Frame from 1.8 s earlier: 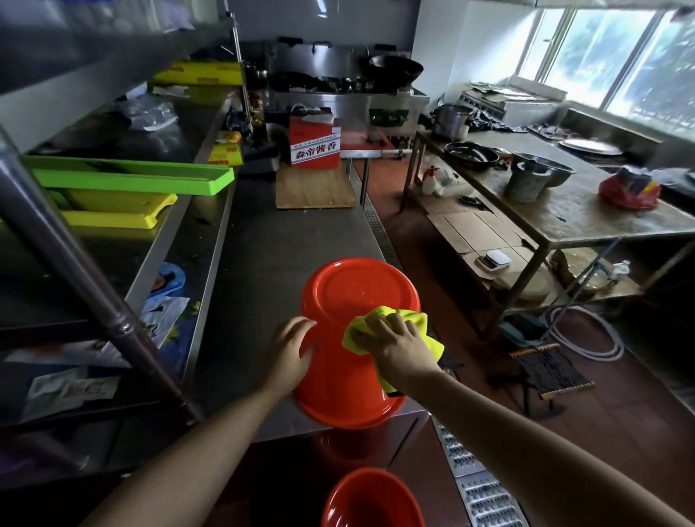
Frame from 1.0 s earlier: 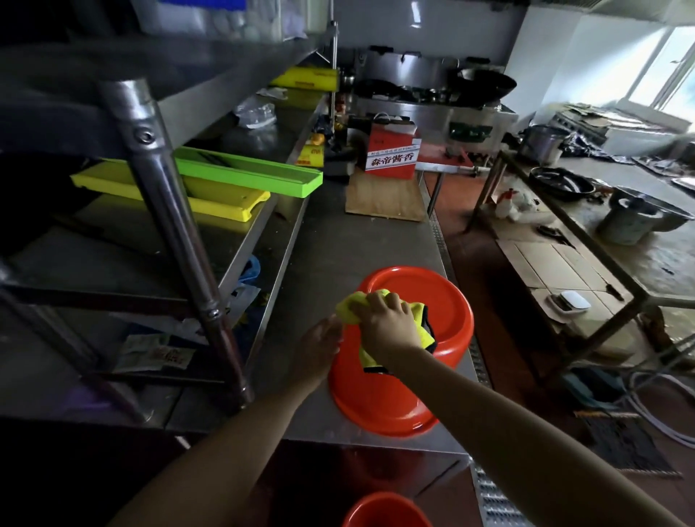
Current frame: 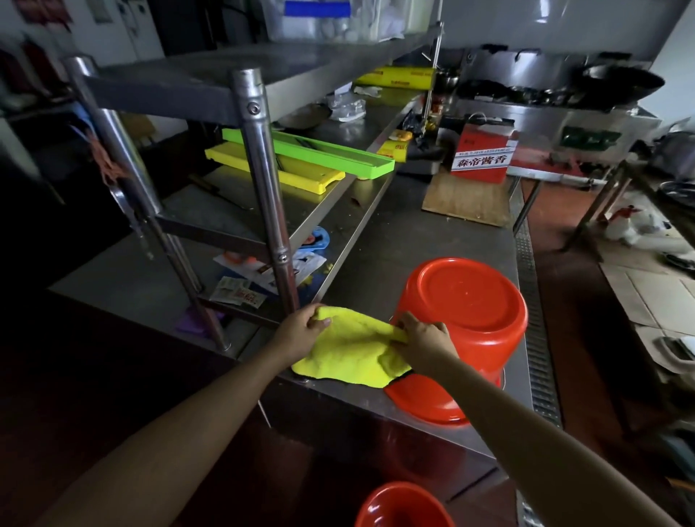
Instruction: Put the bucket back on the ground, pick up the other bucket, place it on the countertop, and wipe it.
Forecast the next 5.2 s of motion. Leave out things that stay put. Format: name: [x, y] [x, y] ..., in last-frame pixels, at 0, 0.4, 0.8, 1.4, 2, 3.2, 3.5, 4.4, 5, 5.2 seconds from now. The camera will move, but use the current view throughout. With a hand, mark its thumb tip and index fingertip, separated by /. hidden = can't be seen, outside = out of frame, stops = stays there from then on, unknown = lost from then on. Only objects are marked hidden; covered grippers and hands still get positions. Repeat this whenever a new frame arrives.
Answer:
red plastic bucket: [456, 336] [456, 336] [456, 336] [456, 336] [456, 336] [456, 336] [474, 360] [491, 337] [480, 389] [472, 395]
yellow cloth with black trim: [352, 348] [344, 375] [340, 391] [349, 374] [344, 362] [344, 371] stops
left hand: [331, 320]/[329, 308] [323, 342]/[312, 337] [330, 361]/[319, 362] [332, 366]/[335, 359] [344, 369]/[343, 351] [451, 309]/[443, 293] [466, 332]/[466, 300] [466, 294]/[445, 273] [469, 350]/[448, 331] [461, 380]/[436, 343]
right hand: [395, 343]/[396, 328] [394, 365]/[390, 362] [371, 381]/[371, 375] [363, 370]/[358, 355] [364, 357]/[362, 340] [480, 318]/[503, 288] [502, 340]/[541, 302] [594, 307]/[580, 326] [530, 358]/[531, 348] [510, 387]/[524, 351]

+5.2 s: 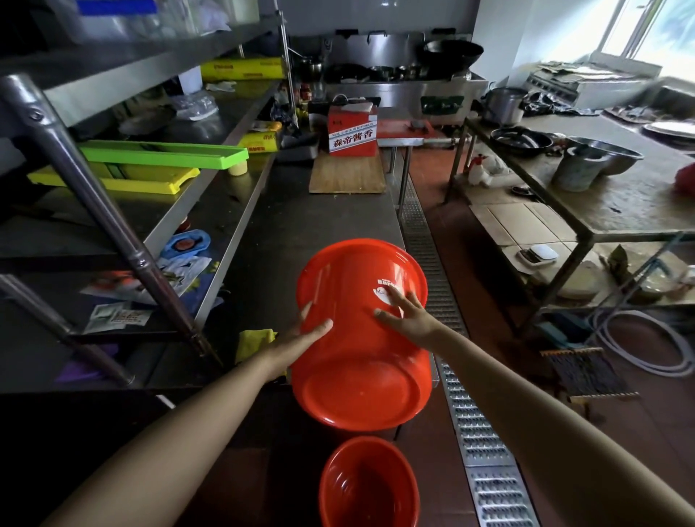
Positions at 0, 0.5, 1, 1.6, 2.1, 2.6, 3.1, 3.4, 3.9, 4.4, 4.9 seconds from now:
red plastic bucket: [361, 332] [356, 342] [359, 358] [350, 402] [344, 456] [296, 493] [278, 488] [251, 517] [213, 525] [239, 512] [256, 499]
left hand: [333, 319]/[317, 298] [335, 349]/[317, 299] [382, 317]/[377, 269] [346, 394]/[336, 346] [304, 513]/[305, 461] outside/[256, 490] [221, 508]/[226, 469] [214, 479]/[217, 469] [185, 512]/[192, 506] [214, 506]/[219, 505] [235, 490]/[236, 490]
right hand: [371, 311]/[385, 282] [351, 371]/[367, 314] [371, 378]/[382, 338] [426, 329]/[425, 327] [407, 369]/[413, 377] [294, 445]/[301, 453] [269, 465]/[273, 470] [255, 472]/[257, 475] [235, 498]/[238, 501] [256, 504]/[256, 501] [270, 485]/[270, 483]

